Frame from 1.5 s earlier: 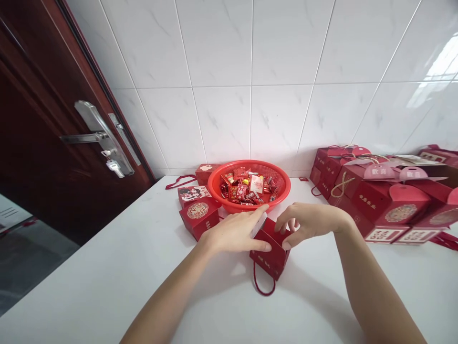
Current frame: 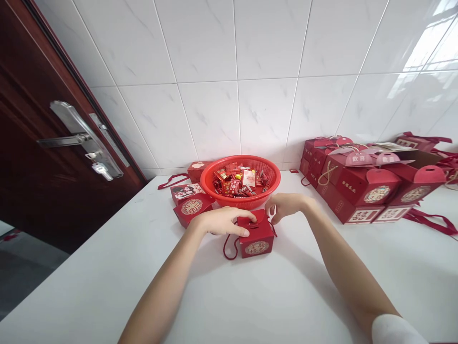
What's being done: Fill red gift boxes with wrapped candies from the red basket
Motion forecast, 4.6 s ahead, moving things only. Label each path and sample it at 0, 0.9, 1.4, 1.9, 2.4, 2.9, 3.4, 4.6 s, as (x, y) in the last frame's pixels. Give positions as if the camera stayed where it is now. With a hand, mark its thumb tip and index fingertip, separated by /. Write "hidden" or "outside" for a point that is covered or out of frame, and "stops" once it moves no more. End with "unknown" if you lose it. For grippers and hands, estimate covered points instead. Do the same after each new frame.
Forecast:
red gift box with cord handles: (255, 235) (259, 235) (261, 233) (321, 218) (379, 229) stops
red gift box with cord handles: (192, 209) (192, 209) (192, 209) (192, 209) (192, 209) (192, 209) (194, 218) (255, 226)
left hand: (250, 235)/(258, 222) (250, 204)/(254, 185) (272, 215)/(273, 180) (251, 198)/(257, 181) (222, 177)/(223, 170) (203, 174)/(200, 171) (203, 218)/(204, 191) (244, 224)/(261, 211)
right hand: (272, 230)/(267, 221) (269, 198)/(275, 204) (257, 207)/(264, 210) (347, 177)/(352, 184) (385, 193)/(393, 203) (380, 196)/(393, 203) (293, 198)/(294, 201) (272, 213)/(271, 209)

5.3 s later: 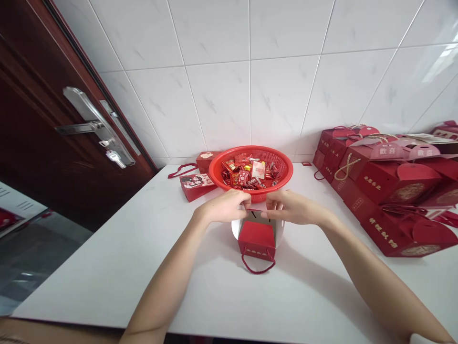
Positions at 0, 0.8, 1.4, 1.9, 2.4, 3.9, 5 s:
red gift box with cord handles: (258, 236) (267, 235) (260, 244) (261, 227) (260, 225) (263, 227) (263, 227)
red and gold snack packet: hidden hidden hidden hidden hidden (256, 165) (272, 160)
left hand: (245, 214)/(244, 213) (258, 237)/(264, 222) (253, 244)/(257, 222) (251, 239)/(259, 212) (246, 225)/(248, 206) (249, 168)/(254, 160) (253, 173)/(254, 167)
right hand: (263, 216)/(270, 213) (280, 200)/(283, 208) (267, 223)/(262, 229) (278, 244)/(270, 221) (269, 233)/(265, 212) (259, 162)/(260, 162) (273, 150)/(277, 152)

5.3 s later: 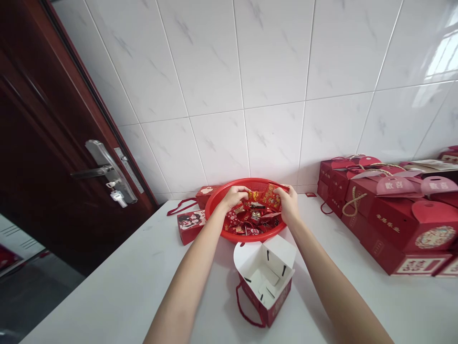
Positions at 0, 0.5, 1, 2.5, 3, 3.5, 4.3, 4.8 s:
left hand: (246, 197)/(250, 195) (242, 191)/(244, 190) (244, 193)/(249, 189) (254, 203)/(254, 202) (250, 187)/(245, 197) (253, 192)/(243, 198) (240, 197)/(243, 196) (240, 212)/(236, 209)

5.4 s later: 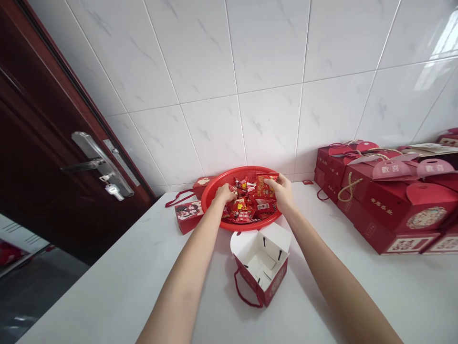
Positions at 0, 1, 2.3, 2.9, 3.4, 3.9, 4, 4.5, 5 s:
red gift box with cord handles: (262, 266) (262, 266) (262, 266) (262, 266) (262, 266) (262, 266) (262, 266) (262, 266) (262, 279)
red and gold snack packet: (266, 186) (266, 188) (268, 185) (268, 186) (268, 186) (267, 185) (266, 184) (274, 182) (260, 241)
pinkish-red candy packet: hidden hidden hidden hidden hidden (236, 196) (235, 196) (252, 229) (263, 276)
left hand: (235, 200)/(231, 188) (242, 195)/(239, 185) (234, 196)/(234, 198) (246, 220)/(252, 203) (253, 209)/(249, 213) (236, 185)/(233, 194) (234, 184)/(229, 193) (243, 221)/(232, 232) (237, 251)/(232, 254)
right hand: (265, 179)/(267, 177) (264, 180)/(266, 178) (267, 177)/(270, 177) (266, 178)/(268, 177) (267, 178)/(269, 178) (266, 177)/(268, 176) (265, 178)/(266, 176) (272, 172)/(270, 171) (253, 228)/(251, 221)

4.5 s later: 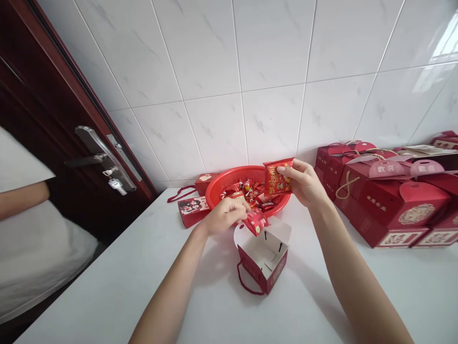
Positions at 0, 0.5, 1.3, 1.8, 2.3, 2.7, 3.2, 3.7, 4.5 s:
red gift box with cord handles: (263, 260) (264, 268) (264, 271) (264, 266) (265, 267) (266, 268) (276, 267) (275, 269) (285, 267)
red and gold snack packet: (278, 178) (264, 232) (266, 265) (267, 262) hidden hidden hidden hidden hidden
pinkish-red candy packet: (255, 222) (266, 265) hidden hidden hidden hidden hidden hidden hidden
left hand: (247, 214)/(236, 224) (241, 242)/(236, 245) (245, 261)/(243, 244) (251, 263)/(253, 238) (253, 256)/(253, 242) (267, 252)/(256, 259) (271, 265)/(270, 247) (270, 267)/(270, 249) (304, 286)/(302, 225)
right hand: (276, 169)/(274, 168) (258, 220)/(255, 214) (266, 250)/(260, 253) (279, 251)/(281, 242) (284, 287)/(285, 262) (273, 264)/(273, 239) (279, 248)/(285, 250) (296, 228)/(304, 234) (282, 236)/(287, 247)

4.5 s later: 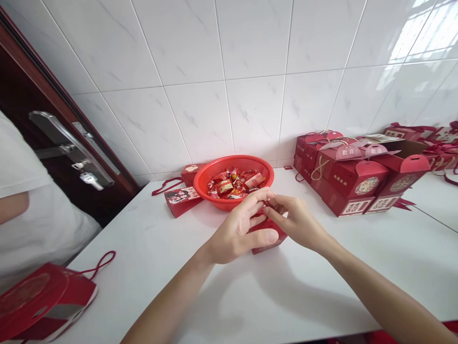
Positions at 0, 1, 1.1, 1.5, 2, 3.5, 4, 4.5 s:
red gift box with cord handles: (268, 232) (366, 221) (364, 220) (363, 221) (366, 221) (382, 222) stops
red gift box with cord handles: (44, 304) (44, 304) (44, 304) (44, 304) (44, 304) hidden (155, 259) (253, 257)
left hand: (280, 235)/(280, 195) (248, 201)/(251, 193) (248, 199)/(250, 192) (244, 199)/(247, 191) (241, 198)/(243, 189) unknown
right hand: (265, 209)/(269, 218) (384, 193)/(389, 199) (379, 192)/(384, 196) (375, 197)/(379, 201) (373, 194)/(382, 200) (297, 224)/(294, 227) (293, 227)/(290, 229) (257, 245)/(262, 228)

